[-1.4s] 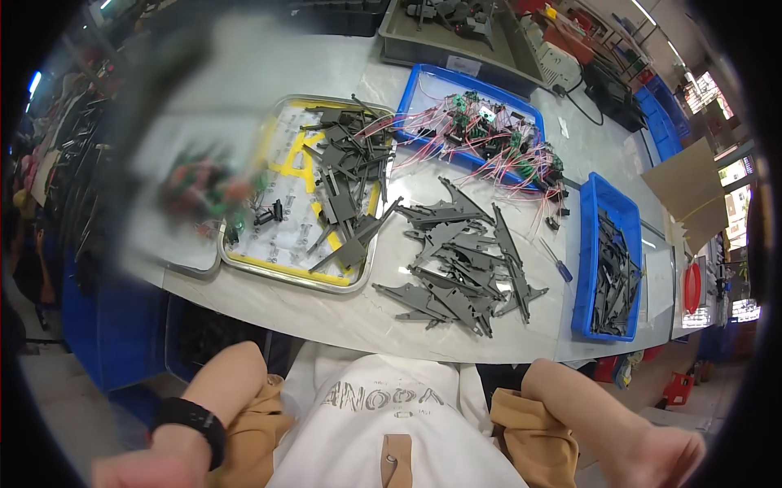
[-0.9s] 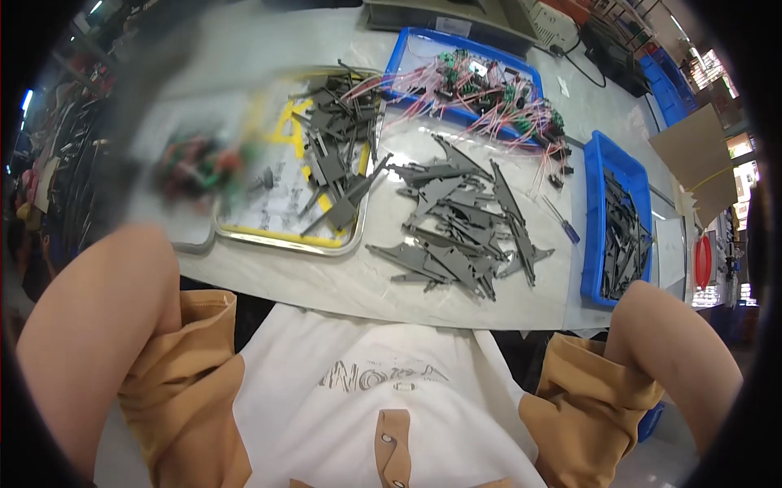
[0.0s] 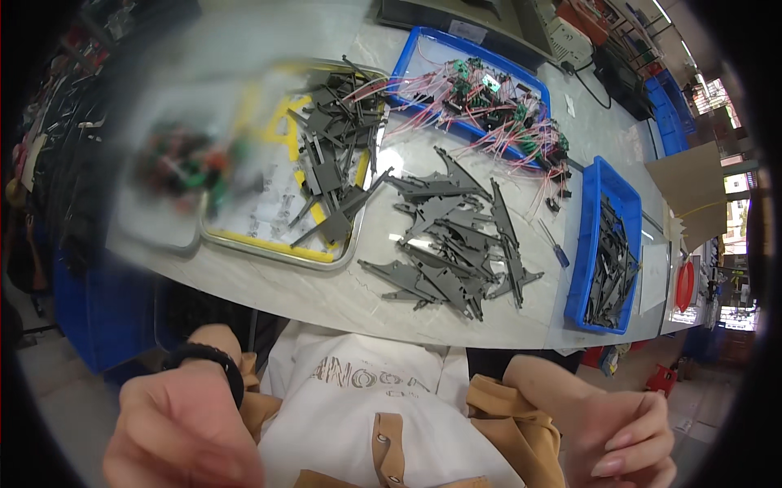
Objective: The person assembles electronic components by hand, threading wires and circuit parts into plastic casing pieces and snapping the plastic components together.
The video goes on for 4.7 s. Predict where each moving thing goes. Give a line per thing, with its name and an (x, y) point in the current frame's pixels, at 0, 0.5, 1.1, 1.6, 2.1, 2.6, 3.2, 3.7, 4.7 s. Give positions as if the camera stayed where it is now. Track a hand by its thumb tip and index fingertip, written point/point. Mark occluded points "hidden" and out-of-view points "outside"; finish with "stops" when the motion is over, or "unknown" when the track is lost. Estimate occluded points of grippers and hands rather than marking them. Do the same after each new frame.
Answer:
gray plastic casing piece: hidden hidden (304, 163) (309, 232) (301, 225) (292, 220) (293, 220) (296, 230) (407, 151)
green circuit board assembly with red and white wires: hidden hidden hidden hidden hidden hidden hidden (477, 134) (468, 172)

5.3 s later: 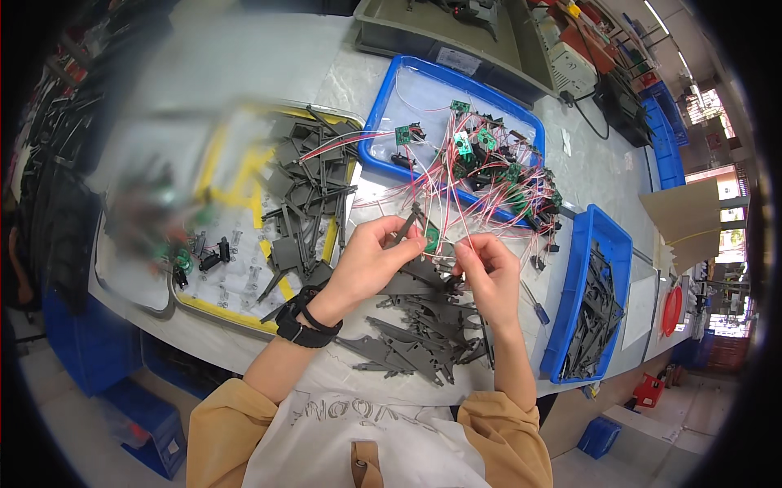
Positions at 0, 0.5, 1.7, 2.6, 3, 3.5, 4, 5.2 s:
gray plastic casing piece: (402, 232) (354, 230) (357, 253) (343, 260) (316, 266) (345, 280) (352, 279) (352, 265)
green circuit board assembly with red and white wires: (448, 256) (452, 253) (496, 223) (486, 309) (453, 309) (465, 288) (446, 277) (454, 269)
green circuit board assembly with red and white wires: (403, 135) (401, 139) (399, 133) (397, 142) (397, 144) (396, 148) stops
left hand: (423, 241)/(421, 242) (372, 230)/(376, 225) (385, 258)/(376, 239) (372, 263)/(365, 238) (341, 263)/(332, 235) (362, 286)/(367, 249) (374, 282)/(376, 253) (376, 272)/(371, 249)
right hand: (460, 249)/(458, 249) (466, 245)/(466, 249) (515, 222)/(512, 223) (503, 310)/(503, 307) (469, 312)/(469, 305) (480, 300)/(475, 293) (399, 299)/(404, 276) (401, 276)/(400, 270)

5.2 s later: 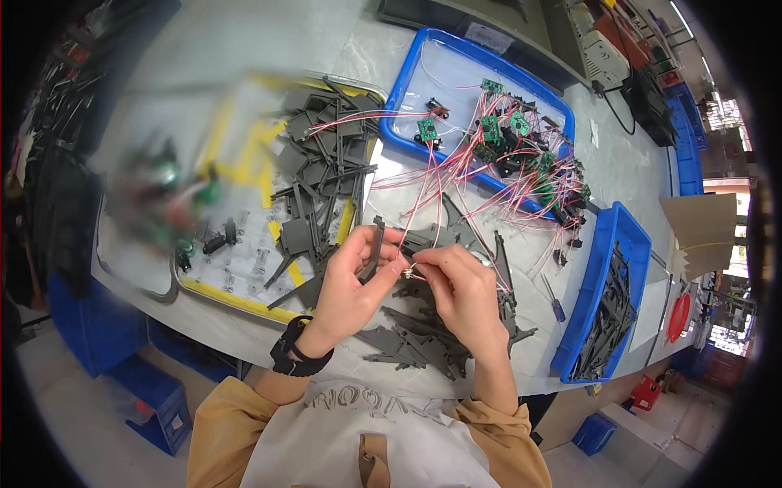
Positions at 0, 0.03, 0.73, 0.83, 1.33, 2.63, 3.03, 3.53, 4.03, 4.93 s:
gray plastic casing piece: (373, 254) (373, 253) (372, 272) (370, 268) (372, 271) (405, 278) (393, 268) (355, 279) (342, 288) (432, 140)
green circuit board assembly with red and white wires: (484, 264) (484, 262) (474, 262) (474, 263) (470, 264) (469, 265) (471, 266) (486, 282) stops
green circuit board assembly with red and white wires: (426, 129) (426, 129) (435, 147) (434, 150) (431, 139) (430, 140) (428, 136) (436, 146) (446, 161) (451, 149)
left hand: (399, 263)/(395, 236) (399, 262)/(396, 237) (396, 286)/(396, 257) (394, 281)/(393, 250) (399, 273)/(395, 242) (423, 286)/(425, 288) (416, 280)/(412, 278) (369, 279)/(373, 280) (358, 284)/(362, 289) (429, 154)/(424, 141)
right hand: (426, 268)/(426, 261) (425, 267)/(425, 262) (425, 278)/(418, 266) (422, 284)/(417, 274) (430, 301)/(438, 266) (442, 302)/(446, 296) (446, 290)/(451, 285) (466, 333)/(473, 328) (521, 275)/(521, 266) (509, 205)/(506, 186)

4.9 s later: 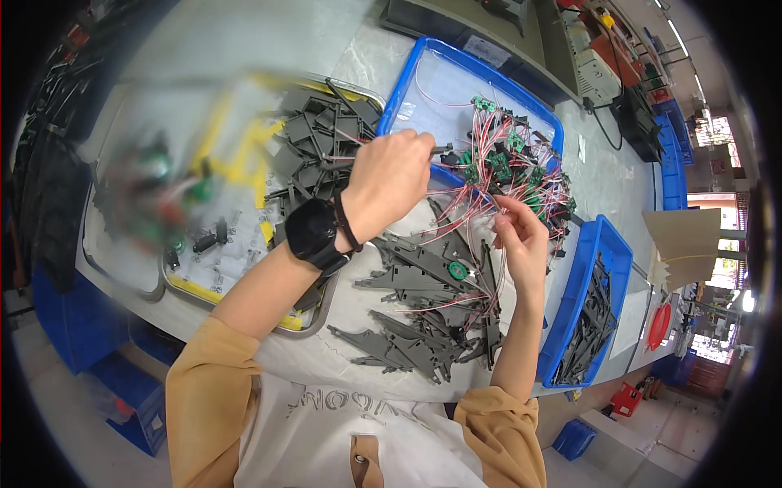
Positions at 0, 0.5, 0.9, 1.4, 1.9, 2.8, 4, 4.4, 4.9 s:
gray plastic casing piece: (430, 151) (419, 225) (377, 341) (352, 363) (371, 431) (373, 385) (400, 373) (402, 361) (402, 362)
green circuit board assembly with red and white wires: (470, 288) (470, 288) (470, 288) (498, 306) (433, 438) (426, 394) (453, 369) (453, 364) (445, 362)
green circuit board assembly with red and white wires: (450, 161) (449, 202) stops
left hand: (426, 164)/(422, 152) (436, 232)/(430, 239) (395, 359)/(386, 339) (371, 379)/(375, 368) (395, 442)/(407, 422) (398, 401)/(404, 387) (410, 375)/(407, 368) (406, 362)/(403, 355) (407, 368)/(402, 359)
right hand: (499, 217)/(497, 199) (502, 236)/(503, 216) (521, 293)/(523, 287) (515, 316)/(520, 313) (417, 452)/(438, 432) (430, 397)/(442, 363) (468, 371)/(456, 345) (465, 373)/(461, 349) (456, 369)/(454, 346)

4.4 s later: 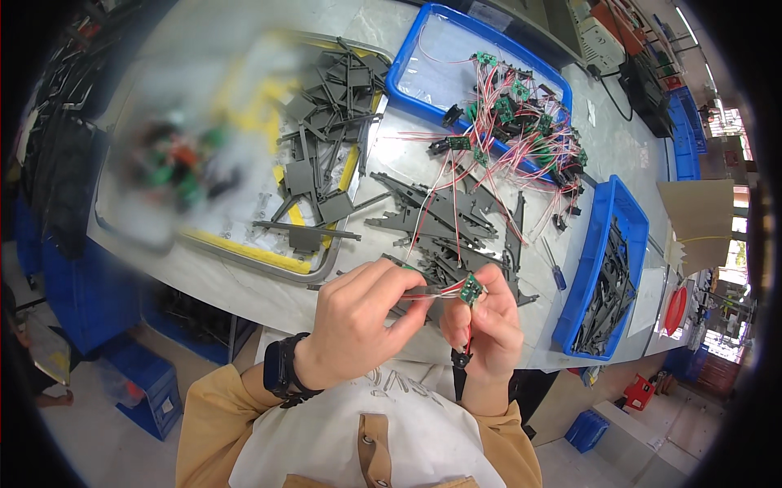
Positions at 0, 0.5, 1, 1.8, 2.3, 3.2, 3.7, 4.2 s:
gray plastic casing piece: (413, 294) (413, 296) (412, 293) (419, 294) (402, 305) (373, 285) (406, 312) (432, 295)
green circuit board assembly with red and white wires: (468, 290) (459, 291) (452, 298) (444, 295) (459, 295) (473, 288) (478, 300) (474, 304)
left hand: (417, 298)/(414, 285) (419, 304)/(413, 291) (419, 302)/(414, 288) (423, 300)/(414, 289) (397, 331)/(391, 316) (393, 301)/(403, 293) (425, 337)/(446, 318) (449, 321)/(452, 310)
right hand: (482, 307)/(476, 281) (472, 305)/(469, 280) (458, 309)/(467, 286) (460, 301)/(471, 283) (482, 295)/(490, 278) (491, 295)/(491, 273) (499, 299)/(491, 278) (491, 301)/(479, 280)

